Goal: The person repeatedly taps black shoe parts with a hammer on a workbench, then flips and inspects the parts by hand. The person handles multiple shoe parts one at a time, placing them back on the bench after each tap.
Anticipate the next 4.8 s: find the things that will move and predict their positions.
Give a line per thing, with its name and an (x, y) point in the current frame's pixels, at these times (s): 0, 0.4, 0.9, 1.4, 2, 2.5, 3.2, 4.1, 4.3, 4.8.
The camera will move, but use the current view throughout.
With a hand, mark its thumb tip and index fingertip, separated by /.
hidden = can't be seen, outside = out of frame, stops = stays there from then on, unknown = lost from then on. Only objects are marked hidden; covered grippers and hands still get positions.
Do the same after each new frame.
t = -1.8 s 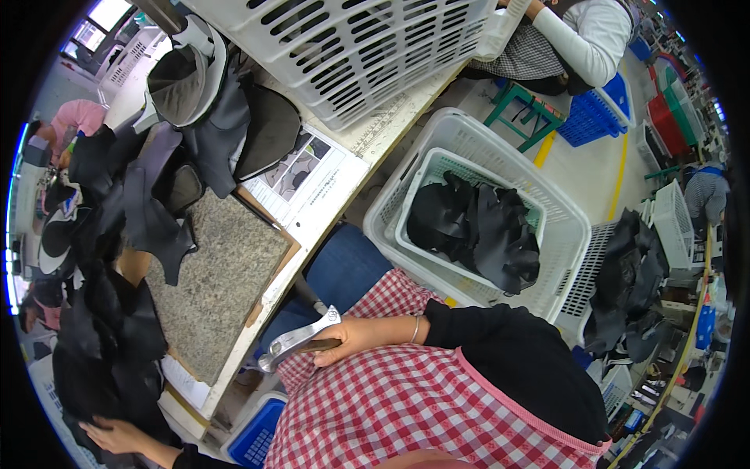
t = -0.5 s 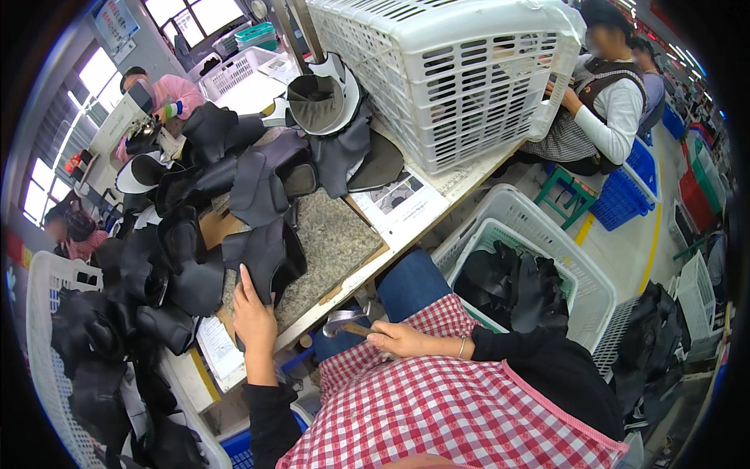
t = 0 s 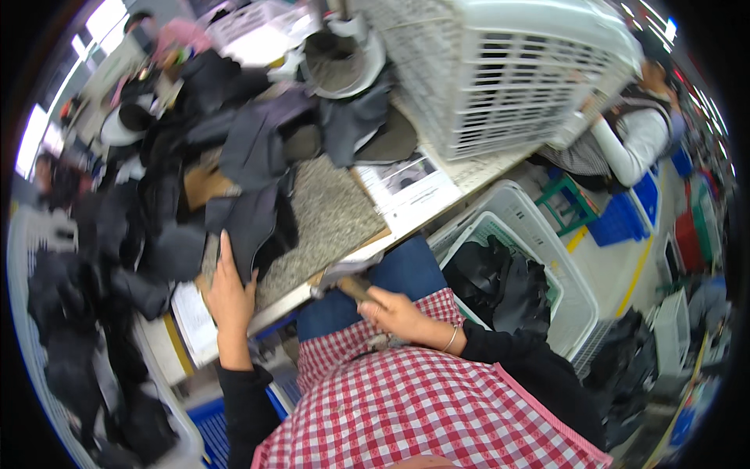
metal hammer with wooden handle: (348, 279) (334, 234) (302, 238) (292, 241) (284, 239) (285, 240) (321, 200) (291, 236) (297, 251) (335, 195)
black leather shoe upper: (250, 229) (277, 226) (270, 234) (248, 242) (246, 244) (248, 240) (275, 222) (285, 215) (286, 211) (288, 186)
left hand: (251, 274)/(222, 232) (253, 265)/(231, 228) (256, 275)/(231, 236) (233, 266)/(220, 236) (230, 267)/(217, 239) (230, 266)/(218, 237) (253, 265)/(235, 230) (260, 254)/(234, 226) (262, 254)/(237, 227) (267, 188)/(259, 142)
right hand: (359, 304)/(368, 310) (356, 252)/(366, 247) (329, 259)/(336, 248) (316, 261)/(329, 252) (310, 263)/(324, 256) (313, 262)/(327, 256) (346, 229)/(358, 223) (318, 251)/(328, 239) (319, 262)/(326, 250) (358, 227)/(369, 217)

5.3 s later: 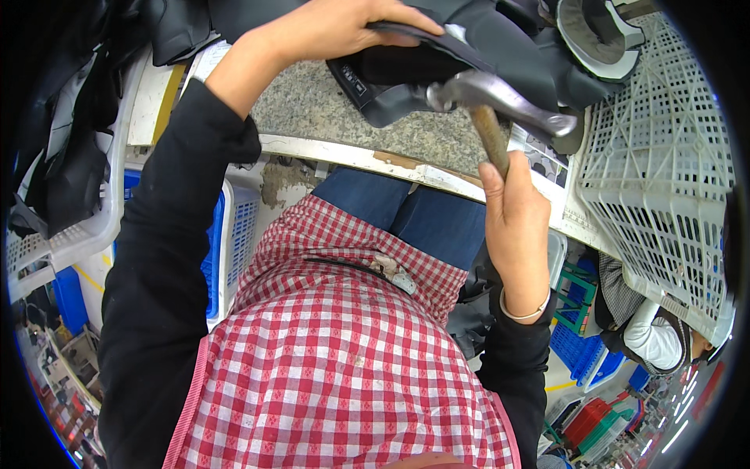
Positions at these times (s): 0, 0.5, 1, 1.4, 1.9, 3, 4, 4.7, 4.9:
metal hammer with wooden handle: (486, 115) (461, 101) (482, 150) (458, 187) (473, 167) (462, 146) (432, 178) (407, 200) (391, 202)
black leather shoe upper: (434, 64) (445, 68) hidden outside stops
black leather shoe upper: (267, 12) (267, 12) (267, 12) outside (447, 33) (428, 97) (575, 109) (313, 30) (307, 30)
left hand: (398, 48)/(433, 29) (433, 35)/(436, 28) unknown
right hand: (480, 170)/(498, 175) (464, 136)/(484, 141) (476, 188)/(484, 187) (456, 217)/(470, 221) (466, 212)/(480, 219) (466, 182)/(485, 186) (431, 223)/(435, 218) (407, 243)/(407, 242) (394, 243)/(396, 241)

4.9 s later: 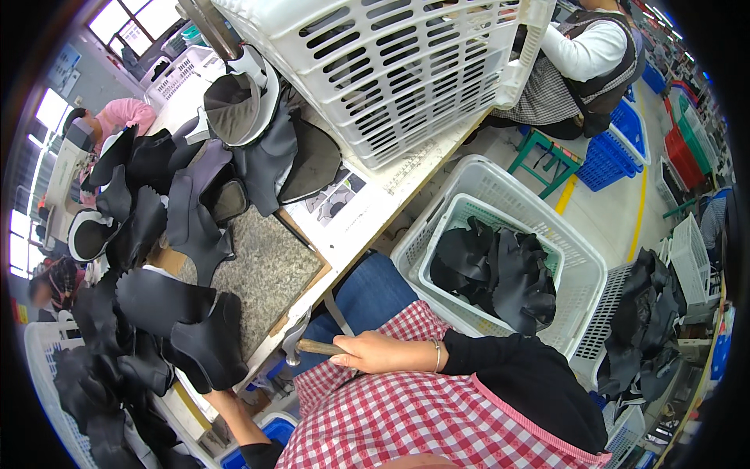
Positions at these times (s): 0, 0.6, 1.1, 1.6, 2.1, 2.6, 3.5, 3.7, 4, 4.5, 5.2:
metal hammer with wooden handle: (305, 345) (303, 323) (307, 305) stops
black leather shoe upper: (187, 322) (177, 291) (178, 290) stops
left hand: (212, 370)/(205, 363) (186, 350)/(170, 324) (194, 357)/(169, 334) (195, 357)/(168, 334) unknown
right hand: (330, 360)/(342, 353) (325, 349)/(338, 343) (324, 338)/(337, 336) stops

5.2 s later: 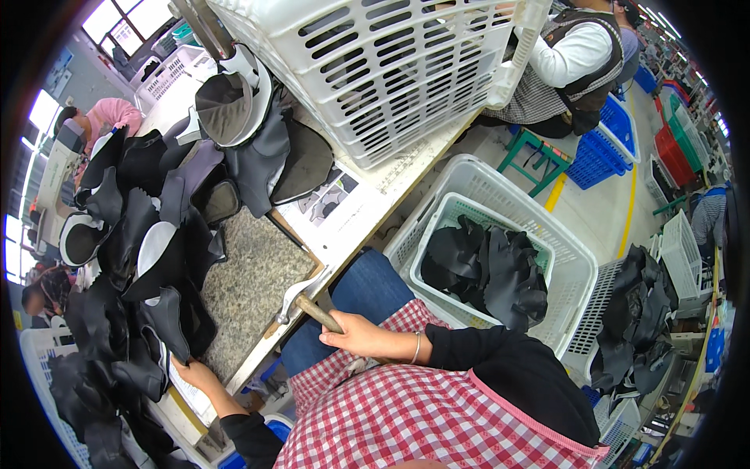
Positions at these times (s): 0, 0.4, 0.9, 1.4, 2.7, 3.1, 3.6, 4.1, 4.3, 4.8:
metal hammer with wooden handle: (305, 303) (306, 304) (304, 303) (304, 303) (308, 302) (309, 303) (307, 303) (317, 294) (321, 290) (270, 257)
black leather shoe upper: (172, 288) (170, 289) (169, 289) (173, 287) (183, 279) (184, 279) (177, 279) (251, 260) (255, 263) (268, 250)
left hand: (186, 355)/(175, 346) (184, 356)/(173, 346) (185, 354)/(174, 346) (187, 359)/(173, 349) (200, 351)/(185, 341) (206, 353)/(182, 346) (166, 339)/(150, 311) (216, 316)/(218, 284) (223, 322)/(221, 279) (224, 260)/(217, 251)
right hand: (319, 337)/(327, 333) (318, 337)/(326, 332) (318, 338)/(325, 334) (318, 338)/(324, 334) (320, 335)/(326, 332) (320, 335)/(327, 332) (319, 336)/(326, 333) (325, 329)/(334, 327) (333, 327)/(340, 326) (291, 281)/(298, 267)

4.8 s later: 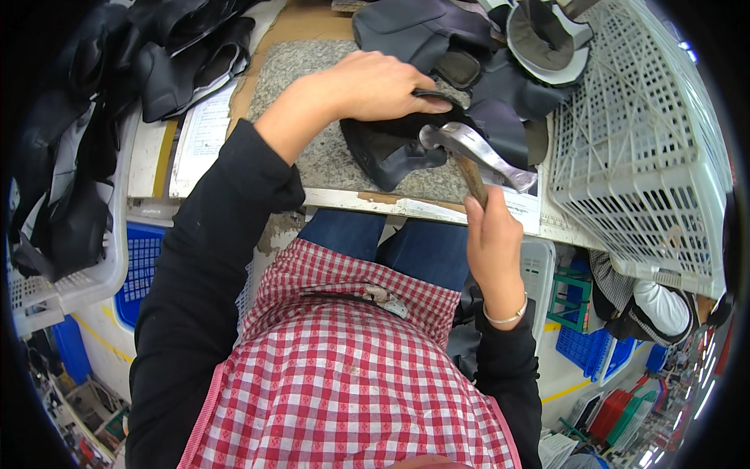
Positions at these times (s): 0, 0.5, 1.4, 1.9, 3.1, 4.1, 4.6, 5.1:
metal hammer with wooden handle: (468, 162) (449, 160) (434, 206) (435, 205) (440, 152) (480, 160) (462, 176) (509, 148)
black leather shoe upper: (428, 135) (431, 140) (432, 104) outside hidden hidden hidden hidden
black leather shoe upper: outside outside outside (202, 5) (443, 130) (450, 128) (450, 127) (420, 120)
left hand: (438, 110)/(425, 90) (451, 110)/(430, 87) (349, 97)/(390, 57) (202, 8)/outside (472, 102)/(441, 88) (457, 94)/(418, 91) (401, 122)/(395, 73) outside
right hand: (460, 198)/(474, 197) (459, 188)/(474, 191) (436, 235)/(448, 228) (433, 233)/(447, 235) (447, 185)/(466, 187) (474, 195)/(487, 199) (458, 206)/(473, 212) (495, 213)/(507, 209)

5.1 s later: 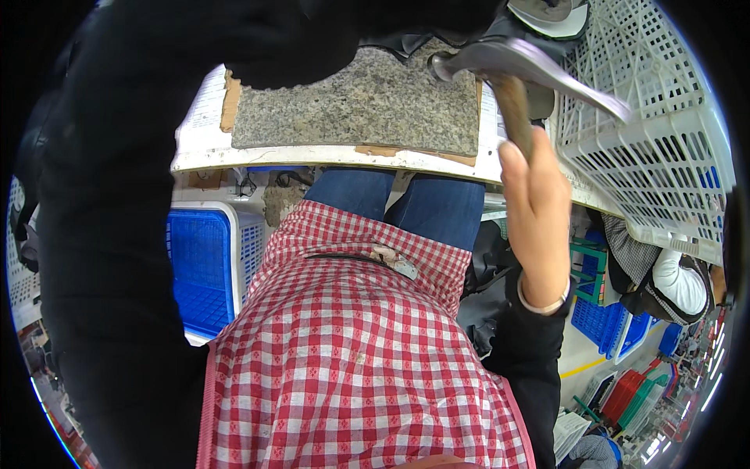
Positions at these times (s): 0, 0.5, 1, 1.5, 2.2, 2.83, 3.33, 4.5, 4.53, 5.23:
metal hammer with wooden handle: (510, 88) (454, 116) (434, 102) (434, 168) (467, 169) (386, 174) (422, 189) (378, 207) (380, 207) (439, 205)
black leather shoe upper: (415, 68) (383, 65) (376, 82) (380, 65) outside hidden hidden hidden hidden hidden
black leather shoe upper: hidden hidden hidden hidden hidden (115, 25) (381, 25) (351, 35) stops
left hand: outside (362, 53)/(433, 15) (362, 75)/(385, 31) (326, 94)/(344, 18) (165, 104)/(170, 65) (83, 90)/(78, 79) (290, 53)/(328, 12) (263, 90)/(297, 41) (263, 91)/(298, 41) (268, 91)/(304, 44)
right hand: (501, 155)/(514, 153) (456, 150)/(474, 156) (443, 130)/(462, 134) (436, 202)/(451, 200) (451, 205)/(455, 216) (384, 219)/(398, 222) (407, 230)/(405, 231) (383, 253)/(373, 246) (384, 250)/(375, 245) (418, 240)/(415, 250)

